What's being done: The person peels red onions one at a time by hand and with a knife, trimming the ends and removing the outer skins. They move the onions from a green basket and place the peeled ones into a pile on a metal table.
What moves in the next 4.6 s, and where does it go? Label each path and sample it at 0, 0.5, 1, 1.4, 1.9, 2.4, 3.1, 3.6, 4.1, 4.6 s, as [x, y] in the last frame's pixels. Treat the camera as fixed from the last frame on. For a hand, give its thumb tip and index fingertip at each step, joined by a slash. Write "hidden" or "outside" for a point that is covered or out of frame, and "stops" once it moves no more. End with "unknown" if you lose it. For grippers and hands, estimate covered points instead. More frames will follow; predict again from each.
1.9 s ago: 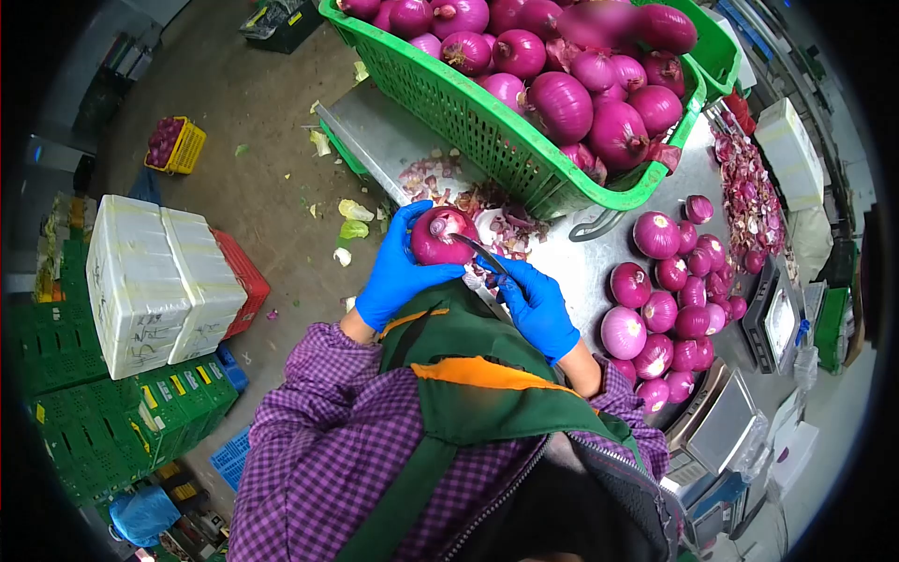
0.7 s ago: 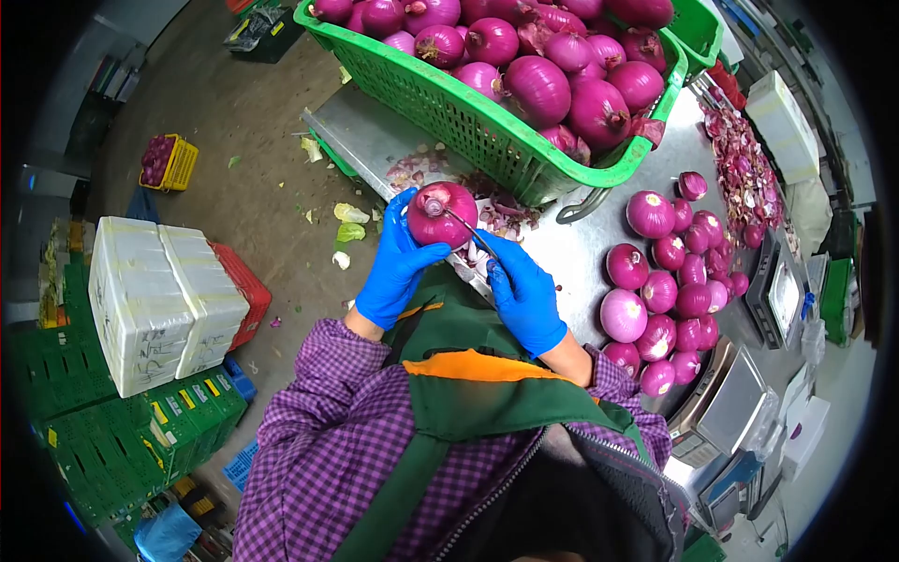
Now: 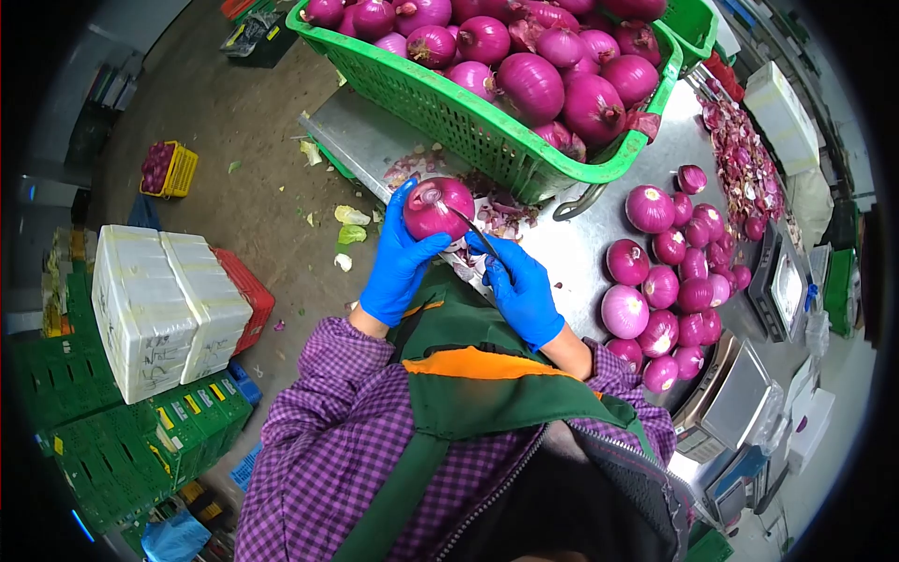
red onion: [438, 209] [428, 200] [440, 209] [428, 205] [437, 222] [425, 211] [431, 212] [430, 214] [438, 230] [432, 222]
curved paring knife: [479, 235] [482, 247] [481, 234] [505, 241] [499, 193] [463, 235] [470, 238] [501, 226] [485, 225] [495, 232]
left hand: [449, 239]/[416, 182] [435, 215]/[413, 181] [456, 241]/[414, 178] [443, 230]/[412, 178] [470, 255]/[416, 192] [461, 235]/[401, 181] [467, 236]/[406, 184] [468, 235]/[403, 187] [468, 253]/[416, 202] [440, 254]/[415, 194]
right hand: [489, 268]/[475, 239] [488, 277]/[475, 252] [490, 265]/[477, 237] [489, 262]/[485, 240] [469, 226]/[476, 207] [483, 258]/[474, 218] [489, 261]/[481, 220] [487, 242]/[498, 209] [470, 231]/[473, 218] [490, 245]/[494, 220]

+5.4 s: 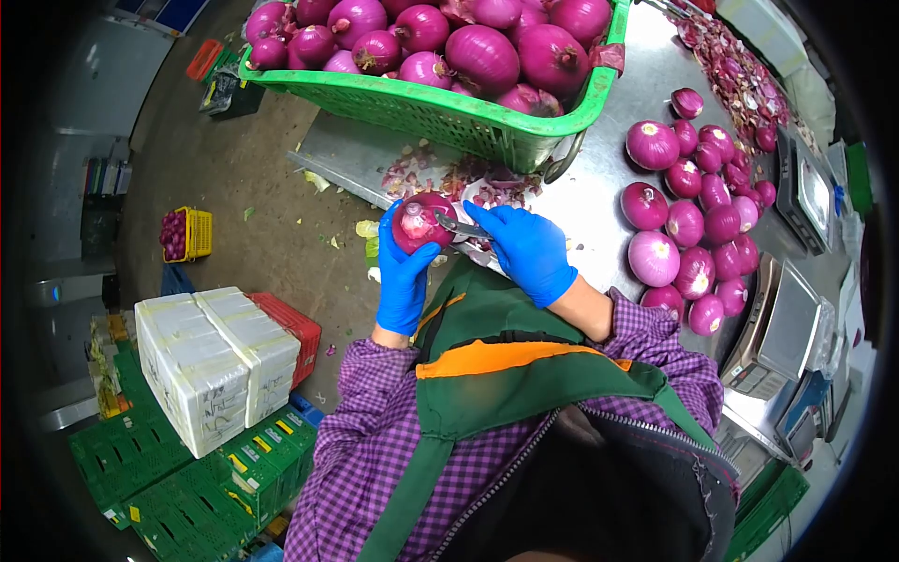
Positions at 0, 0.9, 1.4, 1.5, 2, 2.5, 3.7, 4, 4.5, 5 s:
red onion: [424, 223] [443, 229] [447, 233] [449, 235] [446, 235] [463, 259] [444, 234] [456, 251] [460, 245] [461, 240]
curved paring knife: [466, 229] [484, 196] [481, 195] [478, 199] [501, 186] [482, 214] [492, 193] [476, 222] [486, 212] [500, 199]
left hand: [437, 248]/[404, 201] [460, 261]/[423, 201] [465, 266]/[427, 201] [469, 267]/[431, 203] [440, 258]/[437, 210] [471, 289]/[452, 222] [439, 254]/[441, 216] [461, 275]/[449, 220] [465, 270]/[449, 214] [470, 268]/[451, 215]
right hand: [486, 248]/[471, 206] [472, 213]/[471, 195] [471, 226]/[464, 220] [473, 226]/[464, 220] [491, 220]/[480, 178] [480, 228]/[462, 206] [479, 224]/[467, 201] [487, 251]/[457, 217] [488, 243]/[468, 210] [493, 221]/[481, 199]

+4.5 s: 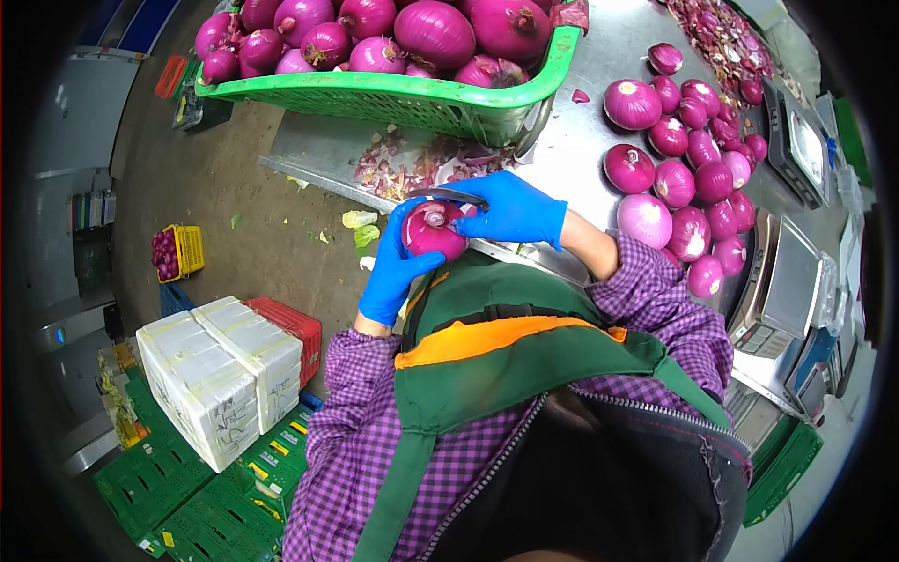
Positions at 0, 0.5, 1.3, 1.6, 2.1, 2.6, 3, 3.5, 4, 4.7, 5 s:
curved paring knife: [457, 195] [471, 179] [458, 190] [455, 192] [463, 190] [470, 180] [472, 172] [465, 163] [451, 214] [456, 189] [477, 176]
left hand: [442, 258]/[420, 201] [446, 255]/[423, 202] [443, 258]/[404, 199] [446, 264]/[412, 199] [447, 266]/[420, 200] [447, 268]/[423, 202] [428, 248]/[405, 196] [427, 246]/[419, 197] [439, 253]/[419, 202] [443, 252]/[418, 201] [426, 250]/[409, 195]
right hand: [462, 227]/[438, 195] [466, 203]/[451, 182] [450, 221]/[442, 202] [454, 228]/[445, 210] [455, 221]/[446, 201] [462, 202]/[451, 190] [462, 200]/[455, 188] [442, 198]/[437, 187] [451, 226]/[437, 208] [450, 205]/[452, 198] [465, 199]/[464, 198]

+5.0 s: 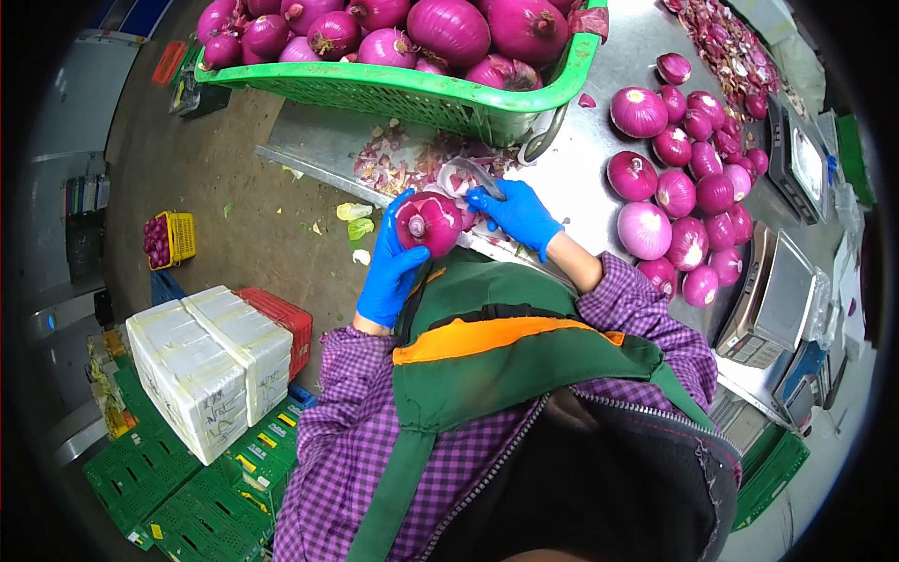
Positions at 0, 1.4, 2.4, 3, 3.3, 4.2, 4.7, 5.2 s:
red onion: [428, 223] [402, 227] [406, 229] [412, 221] [377, 211] [390, 207] [389, 205] [398, 212]
curved paring knife: [482, 177] [410, 198] [450, 181] [448, 191] [454, 178] [446, 166] [425, 180] [448, 152]
left hand: [430, 252]/[413, 193] [420, 246]/[397, 196] [427, 260]/[399, 198] [428, 248]/[402, 192] [349, 235]/[371, 187] [381, 220]/[382, 182] [380, 217]/[376, 181] [356, 214]/[401, 190]
right hand: [469, 199]/[467, 198] [425, 225]/[394, 199] [443, 208]/[433, 195] [438, 213]/[434, 218] [446, 188]/[442, 163] [437, 194]/[426, 181] [419, 211]/[406, 168] [444, 178]/[437, 156]

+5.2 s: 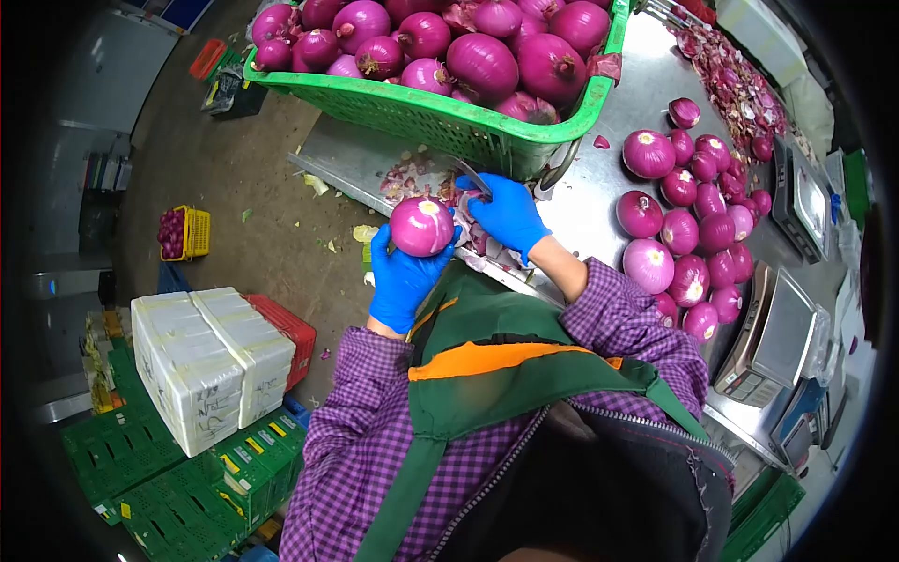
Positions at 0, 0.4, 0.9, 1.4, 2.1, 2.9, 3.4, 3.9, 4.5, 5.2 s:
red onion: [421, 226] [428, 223] [437, 230] [444, 238] [444, 246] [434, 236] [438, 238] [444, 247] [441, 239] [452, 245]
curved paring knife: [472, 177] [458, 209] [468, 213] [469, 204] [471, 215] [463, 232] [485, 216] [475, 226] [465, 233] [491, 198]
left hand: [384, 223]/[426, 207] [391, 211]/[432, 201] [402, 212]/[438, 208] [414, 219]/[449, 216] [414, 225]/[455, 226] [405, 225]/[449, 222] [409, 223]/[453, 222] [419, 226]/[460, 229] [431, 233]/[453, 225] [430, 229]/[475, 230]
right hand: [467, 200]/[462, 180] [446, 237]/[440, 191] [464, 230]/[454, 201] [473, 218]/[464, 202] [464, 231]/[451, 197] [474, 240]/[460, 197] [480, 232]/[479, 193] [471, 241]/[456, 209] [476, 247]/[466, 202] [471, 218]/[468, 196]

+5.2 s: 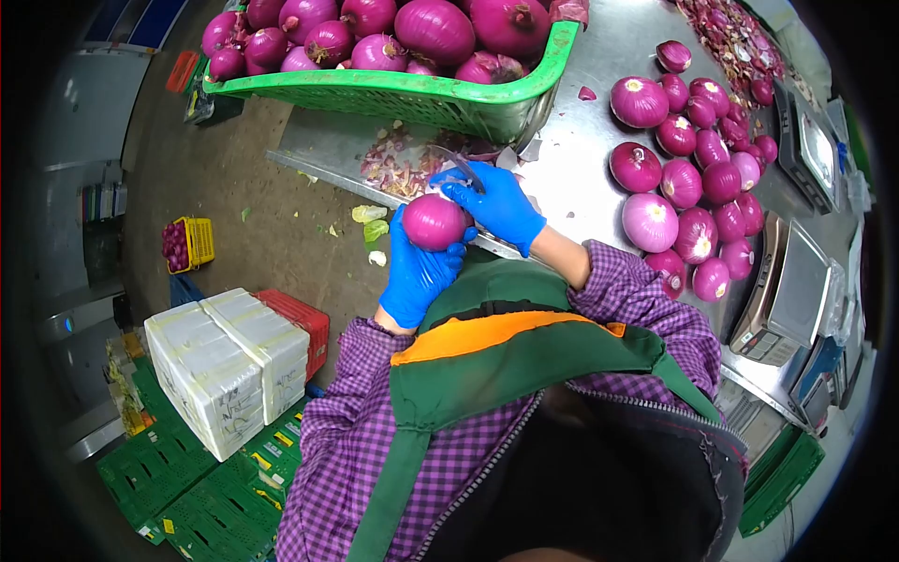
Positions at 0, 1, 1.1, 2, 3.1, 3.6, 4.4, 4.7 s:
red onion: [433, 222] [522, 213] [589, 191] [699, 148] stops
curved paring knife: [465, 169] hidden hidden [489, 222] [382, 186] [354, 207] [380, 193] [441, 189]
large red onion: hidden outside outside outside [262, 167] [350, 223] [359, 213] [346, 217]
left hand: [405, 210]/[452, 204] [534, 242]/[527, 167] [609, 224]/[601, 149] outside [245, 212]/[261, 167] [316, 244]/[339, 209] [362, 243]/[337, 190] [353, 247]/[324, 193]
right hand: [445, 193]/[441, 170] [492, 227]/[489, 212] [498, 253]/[493, 248] [487, 242]/[475, 201] [395, 204]/[373, 166] [392, 205]/[347, 163] [400, 216]/[376, 167] [438, 200]/[423, 162]

